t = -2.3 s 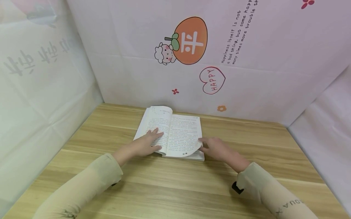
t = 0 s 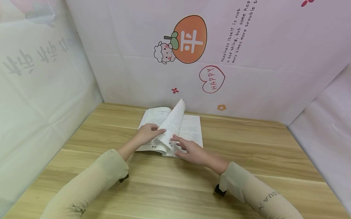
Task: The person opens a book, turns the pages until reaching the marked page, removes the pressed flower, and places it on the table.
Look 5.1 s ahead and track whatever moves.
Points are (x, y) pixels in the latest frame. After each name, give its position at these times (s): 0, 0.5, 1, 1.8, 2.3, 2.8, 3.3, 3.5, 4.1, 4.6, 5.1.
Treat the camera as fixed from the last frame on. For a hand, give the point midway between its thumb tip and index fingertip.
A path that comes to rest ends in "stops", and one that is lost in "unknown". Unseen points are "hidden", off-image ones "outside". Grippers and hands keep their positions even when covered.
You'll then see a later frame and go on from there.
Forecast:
left hand: (165, 132) (162, 133) (158, 132) (153, 128) (149, 132) (148, 136) (151, 135) (151, 135) (153, 134) (155, 133) (157, 133)
right hand: (175, 146) (175, 150) (179, 149) (193, 152) (195, 155) (198, 155) (198, 155) (198, 155) (199, 155) (202, 154) (202, 152)

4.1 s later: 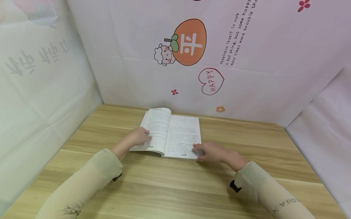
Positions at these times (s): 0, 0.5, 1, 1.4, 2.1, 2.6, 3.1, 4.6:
left hand: (153, 135) (155, 134) (156, 134) (156, 134) (156, 135) (156, 135) (157, 134) (160, 122)
right hand: (198, 156) (201, 155) (201, 153) (201, 151) (201, 151) (202, 139) (202, 133) (173, 148)

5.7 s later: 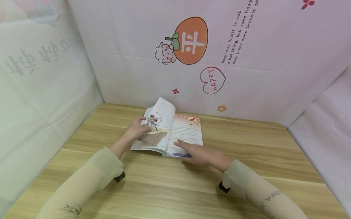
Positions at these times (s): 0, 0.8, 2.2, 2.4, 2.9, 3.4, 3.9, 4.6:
left hand: (152, 124) (153, 129) (155, 130) (156, 130) (159, 130) (166, 132) (168, 134) (168, 127)
right hand: (181, 151) (195, 154) (202, 155) (202, 155) (204, 145) (200, 138) (192, 137) (181, 145)

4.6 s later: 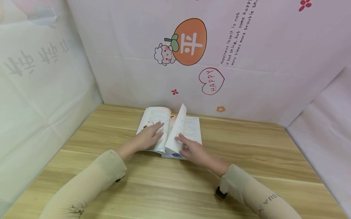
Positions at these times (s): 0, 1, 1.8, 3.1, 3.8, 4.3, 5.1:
left hand: (167, 128) (175, 133) (173, 134) unknown
right hand: (181, 145) (171, 153) (167, 155) (188, 154) (195, 154) (201, 154) (200, 139)

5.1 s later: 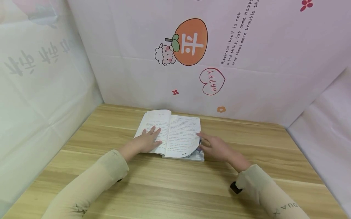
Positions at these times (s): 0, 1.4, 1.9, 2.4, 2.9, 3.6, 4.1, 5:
left hand: (164, 135) (165, 133) (163, 127) (161, 121) (160, 120) (161, 124) (168, 127) (168, 129)
right hand: (201, 140) (184, 138) (179, 141) (174, 144) (168, 149) (165, 153) (162, 156) (164, 153)

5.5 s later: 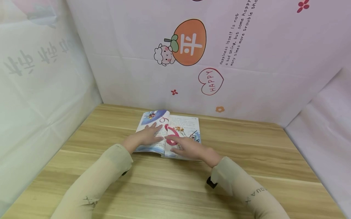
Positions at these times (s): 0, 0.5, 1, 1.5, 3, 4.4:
right hand: (171, 144) (181, 132) (188, 129) (189, 132) (189, 137) (191, 134)

